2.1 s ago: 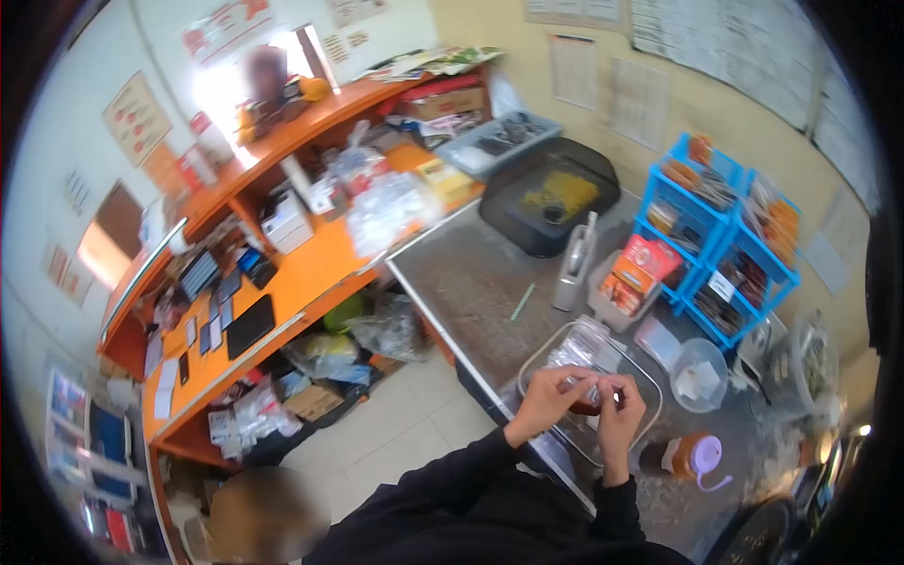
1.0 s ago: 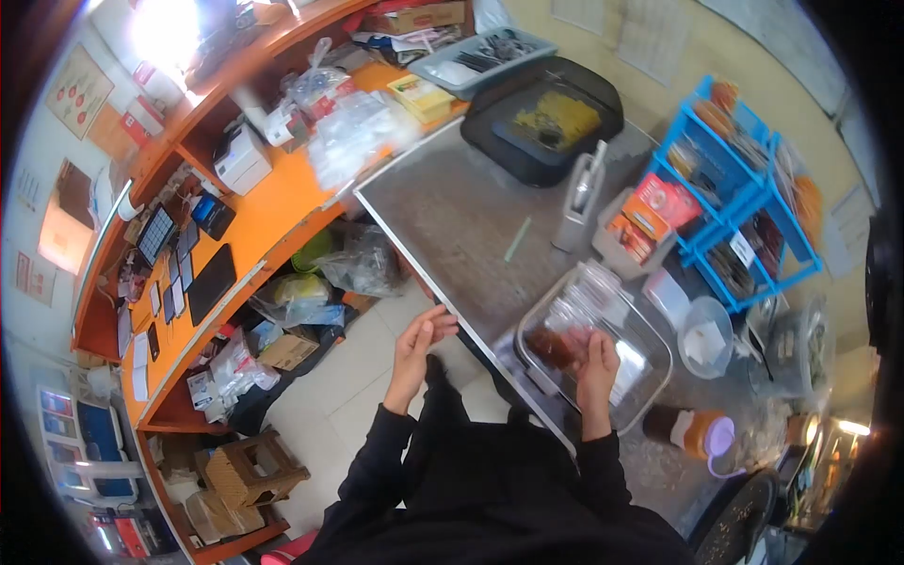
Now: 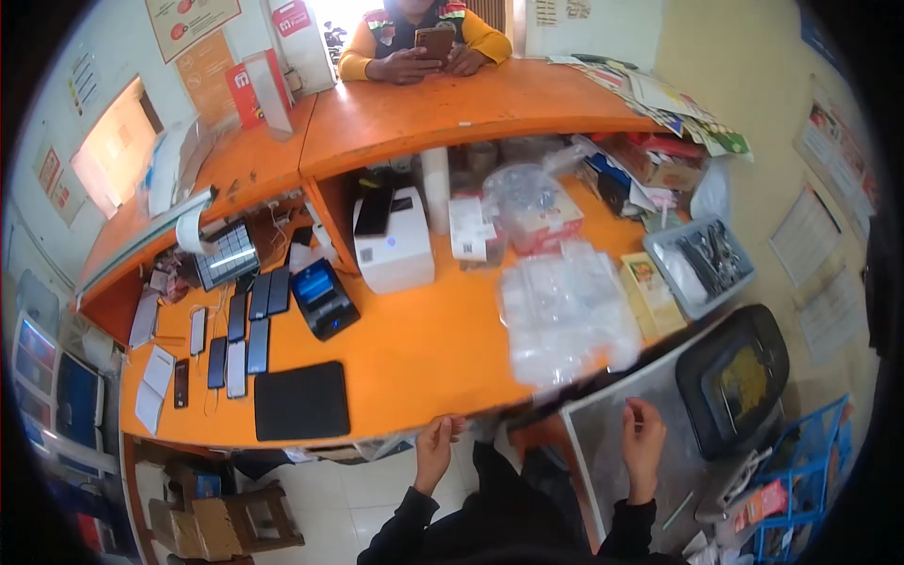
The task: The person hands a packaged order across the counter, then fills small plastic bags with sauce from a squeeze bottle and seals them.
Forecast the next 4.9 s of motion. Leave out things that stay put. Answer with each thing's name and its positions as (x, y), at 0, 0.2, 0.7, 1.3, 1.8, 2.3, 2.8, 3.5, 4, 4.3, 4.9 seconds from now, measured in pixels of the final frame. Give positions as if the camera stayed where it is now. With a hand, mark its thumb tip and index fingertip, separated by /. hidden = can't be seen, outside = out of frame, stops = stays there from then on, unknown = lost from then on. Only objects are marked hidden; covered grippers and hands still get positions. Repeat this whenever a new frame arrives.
bagged red food box with receipt: (476, 230) (476, 230) (467, 225) (528, 192) (519, 45) (482, 54) (469, 27) stops
left hand: (446, 419)/(458, 418) (440, 367)/(450, 367) (442, 349)/(442, 353) (442, 354)/(442, 357) (443, 358)/(442, 363) (440, 346)/(440, 348) (443, 359)/(443, 363) (443, 358)/(444, 361) (500, 360)/(498, 351) (571, 406)/(582, 382) (539, 437)/(549, 415)
right hand: (629, 410)/(631, 402) (574, 309)/(573, 303) (474, 189)/(481, 192) (574, 121)/(570, 123) outside (487, 9)/(497, 7) (575, 123)/(567, 107) (500, 403)/(498, 389) (546, 357)/(547, 339) (618, 307)/(570, 298) (552, 326)/(501, 331)

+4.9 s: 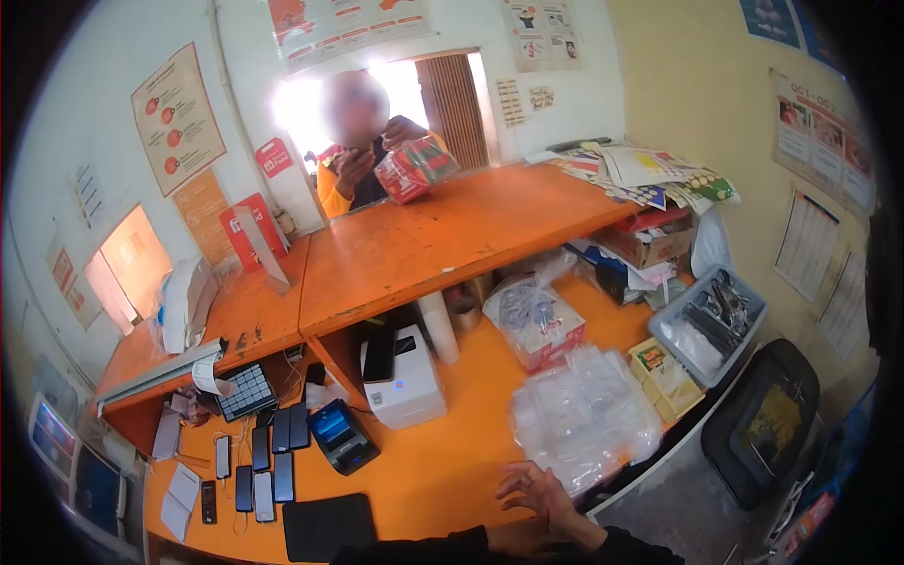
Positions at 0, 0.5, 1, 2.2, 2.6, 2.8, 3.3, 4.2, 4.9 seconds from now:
left hand: (560, 546)/(569, 525) (493, 524)/(496, 510) (483, 530)/(492, 525) (510, 505)/(518, 473) (518, 225)/(516, 223) (599, 542)/(609, 517) outside (690, 488)/(698, 453) (473, 479)/(465, 469)
right hand: (551, 464)/(505, 471) (595, 509)/(605, 497) outside (475, 551)/(514, 515) outside/(455, 552) outside/(460, 552) outside/(469, 550) (485, 534)/(477, 522) (508, 504)/(499, 491)

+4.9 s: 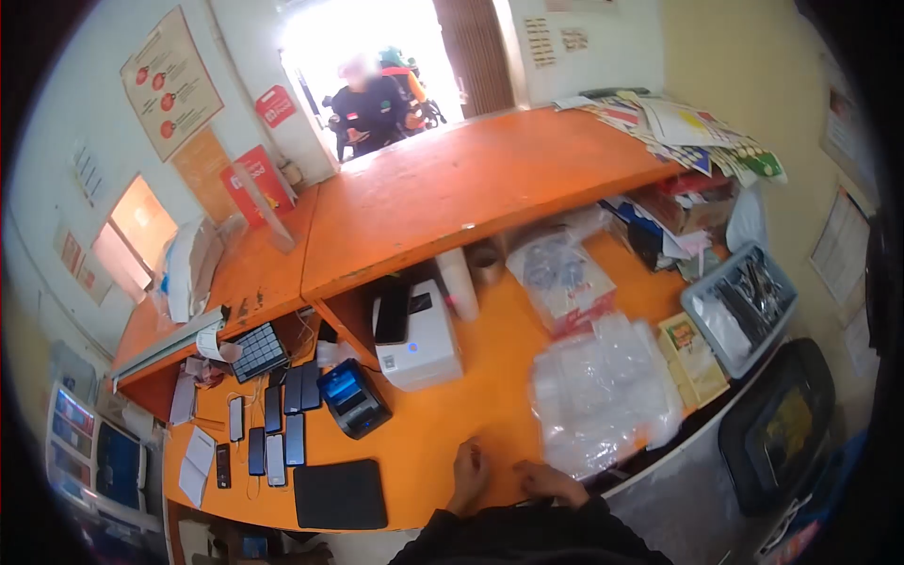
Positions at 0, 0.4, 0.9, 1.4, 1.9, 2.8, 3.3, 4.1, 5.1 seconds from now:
larger bagged red food box with cups and receipt: (562, 282) (562, 282) (562, 282) (555, 279) (554, 278) (545, 301) (532, 290) (524, 316) (544, 315)
left hand: (485, 452)/(478, 441) (486, 446)/(479, 432) (486, 445)/(480, 436) (487, 445)/(483, 438) (487, 447)/(484, 440) (487, 445)/(484, 440) (487, 446)/(485, 443) (487, 444)/(485, 441) (539, 450)/(546, 438)
right hand: (519, 480)/(511, 465) (521, 469)/(512, 454) (597, 270)/(607, 268) (544, 257)/(566, 237) (560, 224)/(556, 226) (576, 270)/(573, 280) (545, 243)/(549, 252) (560, 252)/(578, 287) (670, 146)/(699, 237)

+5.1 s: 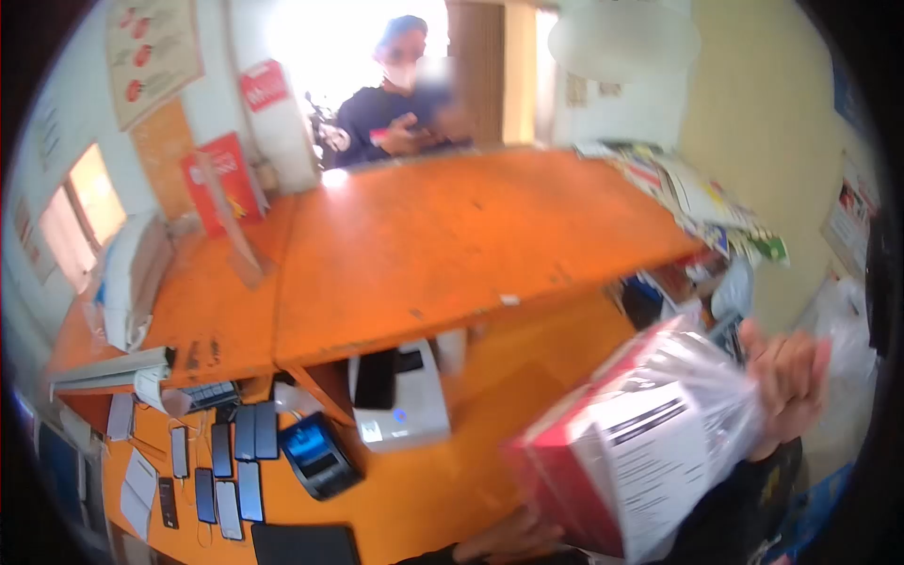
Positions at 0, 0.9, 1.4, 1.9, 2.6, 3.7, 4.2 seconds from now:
larger bagged red food box with cups and receipt: (633, 445) (535, 151) (533, 167) (514, 159) (517, 148) (541, 145) (538, 148)
left hand: (545, 527)/(547, 512) (422, 263)/(387, 251) (427, 263)/(395, 256) (431, 266)/(399, 264) (428, 270)/(403, 276) (431, 273)/(405, 256) (433, 272)/(406, 254)
right hand: (829, 329)/(804, 395) outside/(569, 12) (546, 39)/(549, 51) (521, 230)/(571, 155) (518, 201)/(557, 143) (555, 190)/(560, 168) (581, 193)/(608, 173)

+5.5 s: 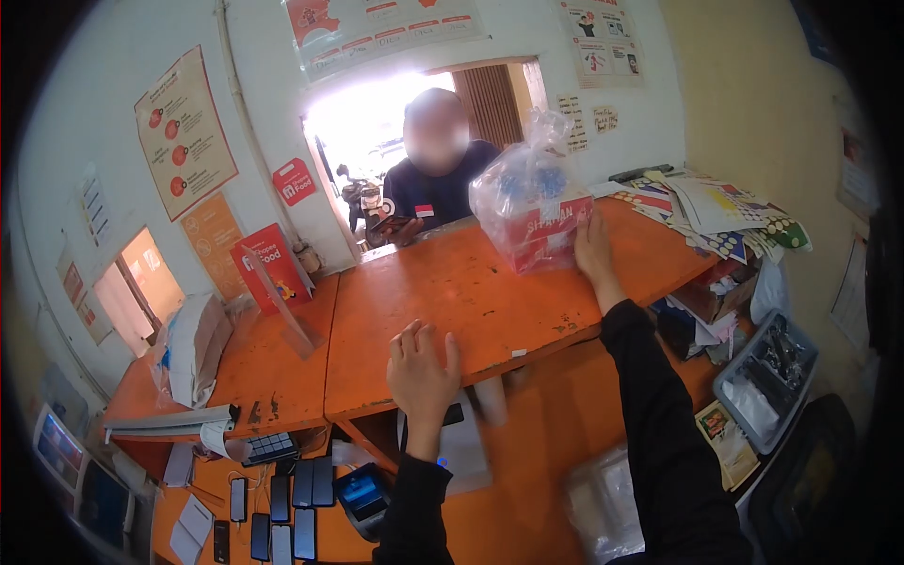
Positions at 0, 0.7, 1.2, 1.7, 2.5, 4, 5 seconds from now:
left hand: (447, 337)/(431, 329) (443, 345)/(432, 335) (442, 337)/(432, 328) (442, 337)/(432, 329) (445, 336)/(436, 329) (521, 264)/(504, 235) (521, 258)/(506, 224)
right hand: (581, 217)/(593, 198) (583, 221)/(598, 199) (578, 219)/(595, 195) (568, 225)/(595, 197) (564, 226)/(595, 200) (583, 229)/(595, 206) (575, 229)/(593, 205)

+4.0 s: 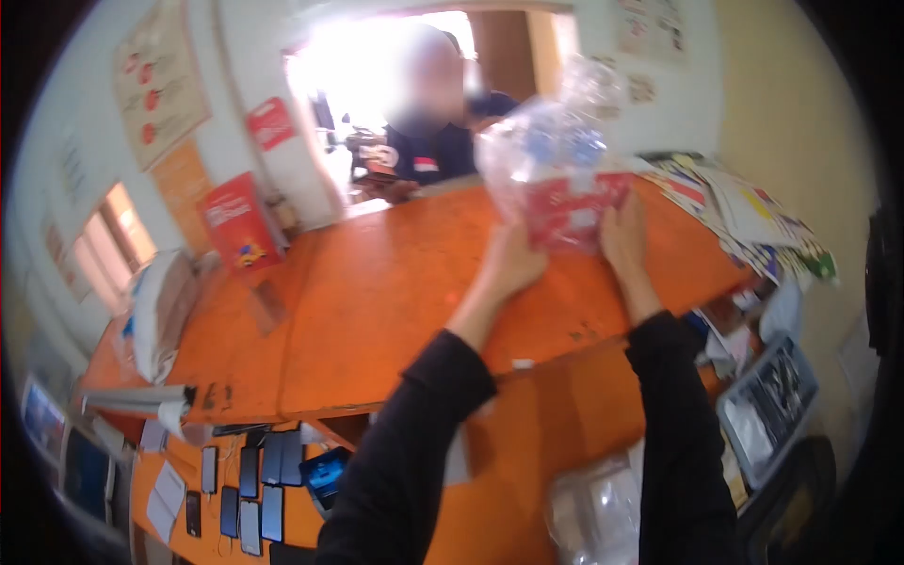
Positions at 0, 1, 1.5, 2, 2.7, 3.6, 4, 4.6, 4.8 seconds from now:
clear acrylic sign stand: (253, 284) (253, 284) (253, 284) (253, 284) (224, 256) (166, 283) hidden hidden hidden
left hand: (536, 244)/(518, 204) (537, 236)/(522, 190) (505, 202)/(479, 182) (553, 229)/(549, 209) (261, 257)/(216, 254) (171, 321)/(163, 319) (131, 365)/(134, 357) unknown
right hand: (613, 210)/(631, 184) (605, 209)/(629, 183) (618, 191)/(651, 168) (607, 195)/(624, 170) (687, 402)/(703, 388) outside outside unknown

